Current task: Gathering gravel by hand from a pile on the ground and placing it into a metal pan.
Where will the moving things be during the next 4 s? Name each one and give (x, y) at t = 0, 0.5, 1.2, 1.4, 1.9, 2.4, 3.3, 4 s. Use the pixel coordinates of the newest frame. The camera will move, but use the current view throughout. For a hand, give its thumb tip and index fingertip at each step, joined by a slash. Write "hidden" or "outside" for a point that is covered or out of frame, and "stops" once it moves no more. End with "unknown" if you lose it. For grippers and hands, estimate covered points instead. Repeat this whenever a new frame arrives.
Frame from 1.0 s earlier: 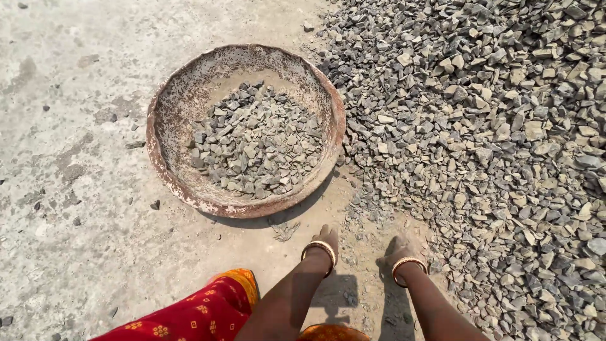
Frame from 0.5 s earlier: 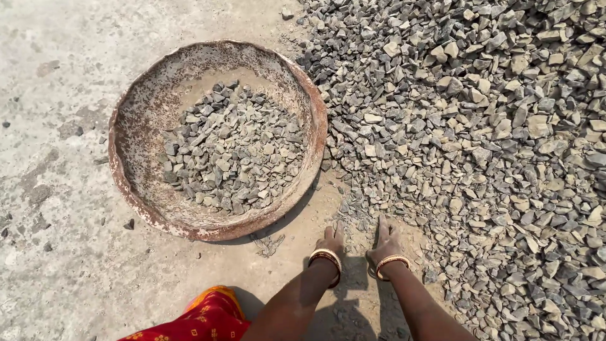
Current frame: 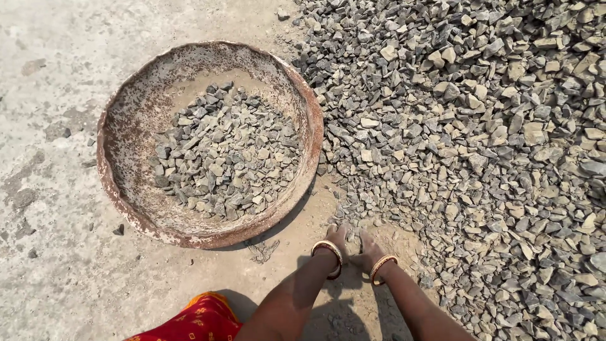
handful of dusty fine gravel: (352, 237) (343, 204) (242, 143) stops
handful of grey gravel: hidden hidden hidden hidden hidden (387, 151) (360, 205) (351, 184)
left hand: (341, 258)/(345, 226) (341, 221)/(332, 187) (337, 223)/(337, 214) (342, 221)/(343, 212) (353, 199)/(348, 175) (385, 161)/(378, 135) (352, 232)/(353, 199) (348, 202)/(353, 176)
right hand: (350, 259)/(365, 228) (353, 211)/(349, 190) (363, 250)/(385, 223) (349, 259)/(356, 241) (397, 184)/(411, 166) (388, 153)/(419, 131) (355, 219)/(371, 197) (355, 197)/(355, 174)

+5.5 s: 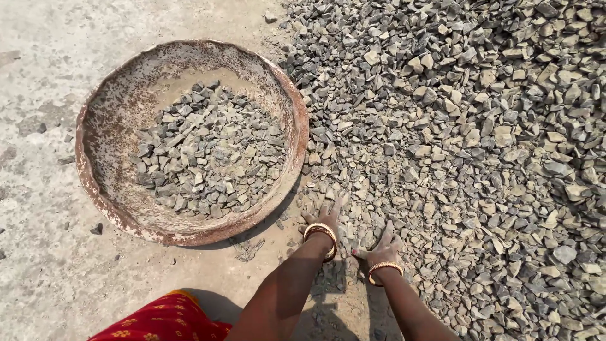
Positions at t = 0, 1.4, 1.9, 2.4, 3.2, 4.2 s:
handful of grey gravel: hidden (346, 238) (336, 246) (337, 240) hidden hidden
handful of grey gravel: hidden hidden hidden hidden (351, 206) (364, 213)
left hand: (334, 232)/(340, 202) (312, 250)/(308, 240) (315, 249)/(321, 226) (329, 253)/(330, 231) (325, 198)/(320, 175) (355, 214)/(349, 200)
right hand: (355, 261)/(362, 240) (380, 248)/(380, 234) (345, 271)/(358, 252) (325, 257)/(356, 232) (375, 184)/(378, 179) (355, 227)/(361, 229)

